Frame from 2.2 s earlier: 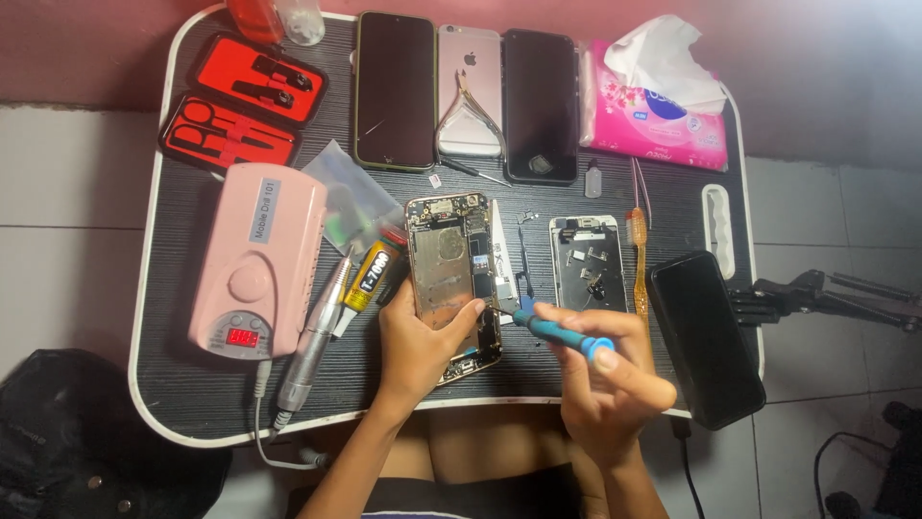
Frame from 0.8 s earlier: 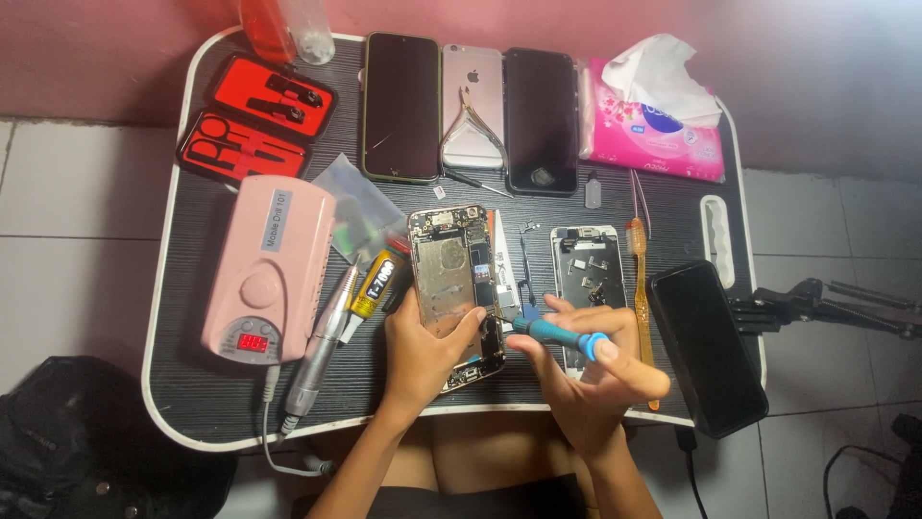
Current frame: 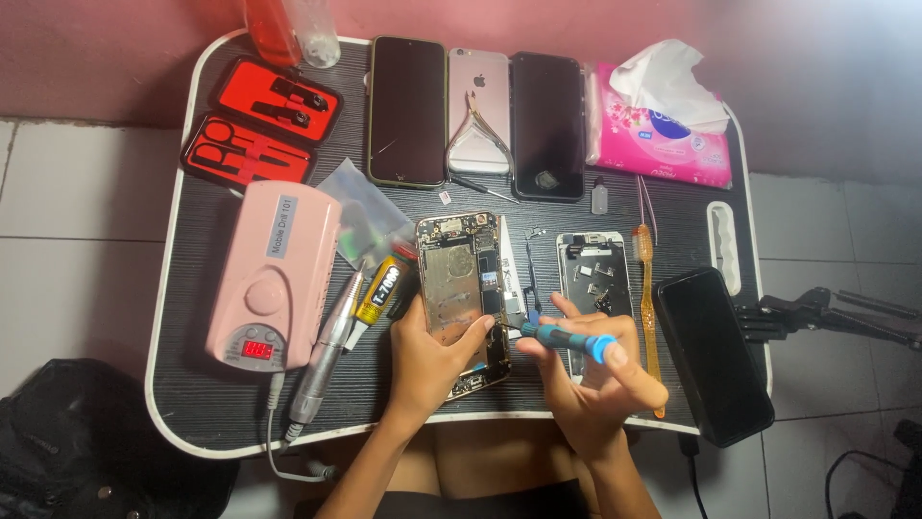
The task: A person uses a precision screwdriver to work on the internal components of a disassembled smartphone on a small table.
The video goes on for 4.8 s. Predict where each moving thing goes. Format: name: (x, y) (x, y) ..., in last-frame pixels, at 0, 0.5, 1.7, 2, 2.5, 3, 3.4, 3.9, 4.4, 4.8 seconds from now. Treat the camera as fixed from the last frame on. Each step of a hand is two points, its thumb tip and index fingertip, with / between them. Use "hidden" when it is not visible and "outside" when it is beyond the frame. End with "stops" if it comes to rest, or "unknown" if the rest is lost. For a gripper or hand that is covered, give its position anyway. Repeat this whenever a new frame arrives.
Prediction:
blue precision screwdriver: (558, 337) (552, 326) (656, 415) (655, 398) (642, 403) (645, 406) (645, 405) (640, 377) (620, 309) (605, 291)
right hand: (524, 344)/(608, 351) (548, 345)/(597, 343) (631, 417)/(613, 372) (617, 362)/(615, 349) (604, 368)/(607, 359) (602, 368)/(607, 352) (604, 371)/(607, 354) (616, 344)/(614, 323) (599, 294)/(597, 272) (588, 281)/(586, 269)

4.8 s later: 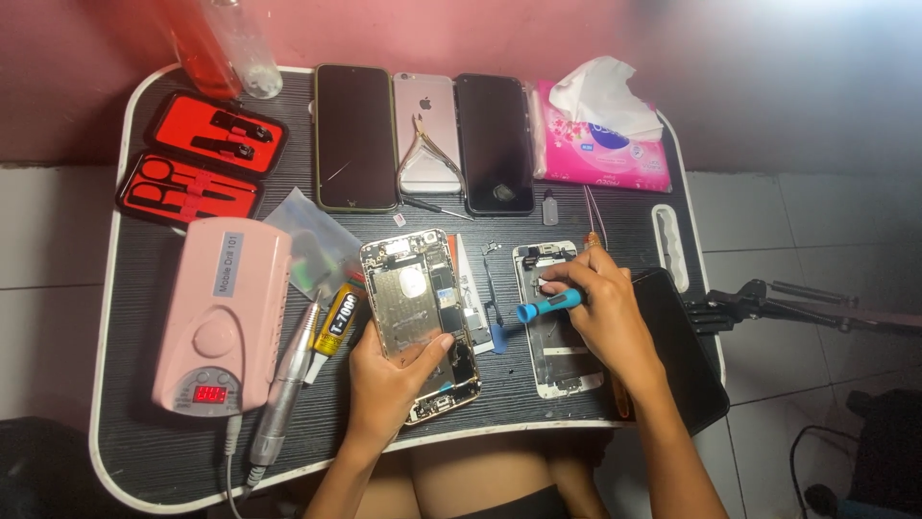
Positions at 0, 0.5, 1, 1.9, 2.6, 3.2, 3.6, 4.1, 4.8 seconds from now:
blue precision screwdriver: (563, 300) (610, 321) (536, 404) (498, 422) (451, 420) (465, 416) (457, 398) (492, 511) (503, 516)
small metal bracket: hidden (574, 288) (474, 361) hidden (440, 366) (437, 368) (452, 396) (473, 435) (479, 448)
right hand: (547, 291)/(545, 280) (584, 299)/(579, 289) (487, 375)/(479, 361) (470, 383)/(463, 361) (427, 394)/(439, 371) (440, 389)/(446, 366) (448, 387)/(445, 371) (478, 437)/(474, 444) (486, 453)/(483, 458)

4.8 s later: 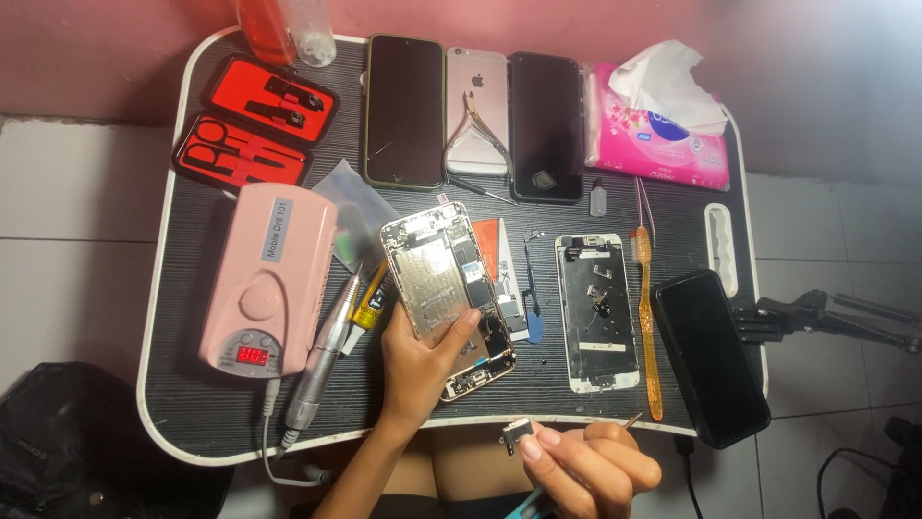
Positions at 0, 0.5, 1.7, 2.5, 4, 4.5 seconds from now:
blue precision screwdriver: (537, 503) (590, 459) (497, 395) (482, 391) (501, 372) (499, 370)
small metal bracket: (516, 432) (544, 393) (477, 342) (480, 332) hidden hidden
right hand: (521, 438)/(520, 443) (536, 402)/(557, 407) (476, 371)/(480, 348) (475, 361)/(481, 340) (487, 344)/(496, 326) (485, 345)/(499, 317)

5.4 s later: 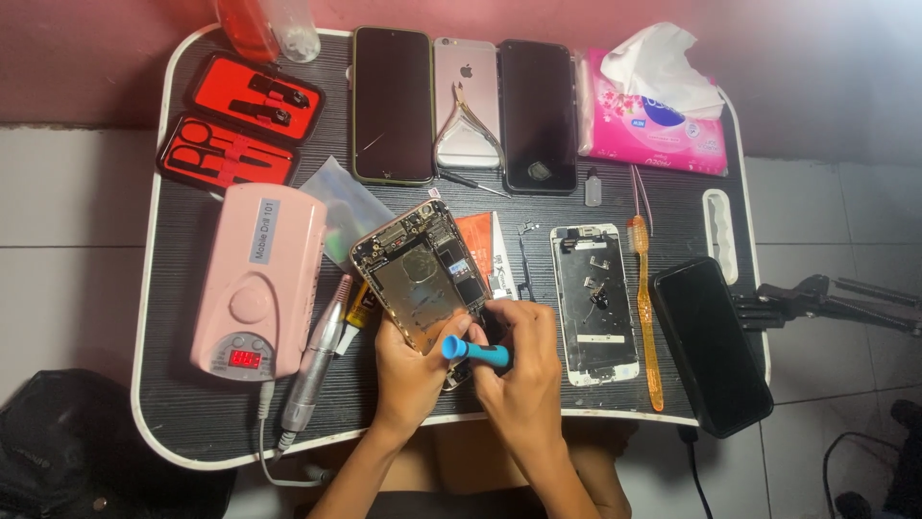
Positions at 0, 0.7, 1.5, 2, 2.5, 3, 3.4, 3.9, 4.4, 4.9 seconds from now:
blue precision screwdriver: (490, 355) (485, 346) (491, 349) (487, 364) (484, 362) (490, 359) (502, 377) (506, 354) (479, 372) (545, 336)
left hand: (464, 326)/(442, 301) (464, 328)/(438, 295) (461, 330)/(430, 293) (461, 327)/(439, 300) (464, 328)/(442, 301) (464, 324)/(448, 305) (465, 324)/(437, 297) (466, 327)/(436, 293) (468, 331)/(418, 274) (469, 337)/(398, 272)
right hand: (476, 336)/(490, 302) (479, 353)/(490, 301) (481, 349)/(500, 314) (472, 345)/(488, 321) (477, 346)/(484, 314) (476, 342)/(489, 317) (477, 353)/(498, 330) (482, 356)/(497, 316) (473, 356)/(482, 318) (509, 341)/(508, 314)

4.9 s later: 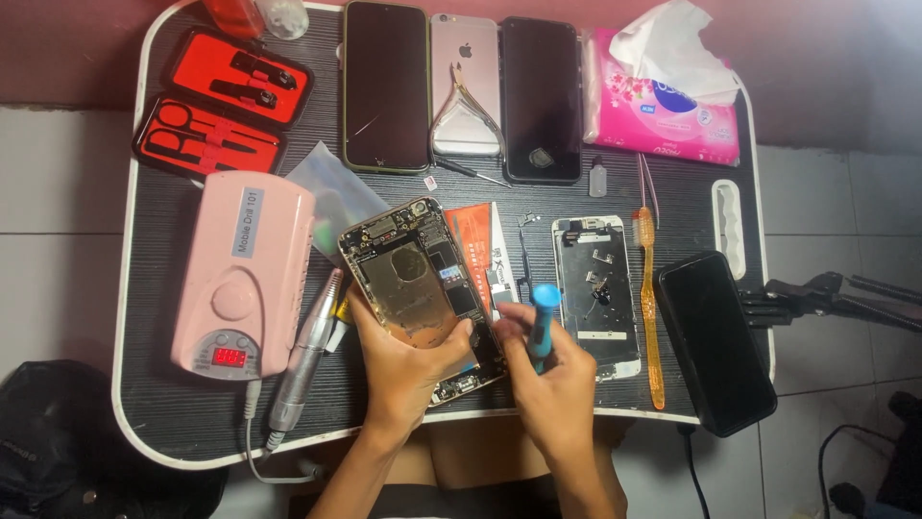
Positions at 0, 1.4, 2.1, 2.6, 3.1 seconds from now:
blue precision screwdriver: (540, 333) (520, 319) (522, 319) (661, 328) (745, 382)
left hand: (463, 333)/(389, 265) (461, 336)/(399, 263) (467, 329)/(399, 257) (466, 328)/(394, 259) (469, 336)/(407, 260)
right hand: (503, 338)/(503, 309) (487, 328)/(489, 317) (485, 330)/(490, 318) (650, 333)/(628, 299) (737, 381)/(889, 414)

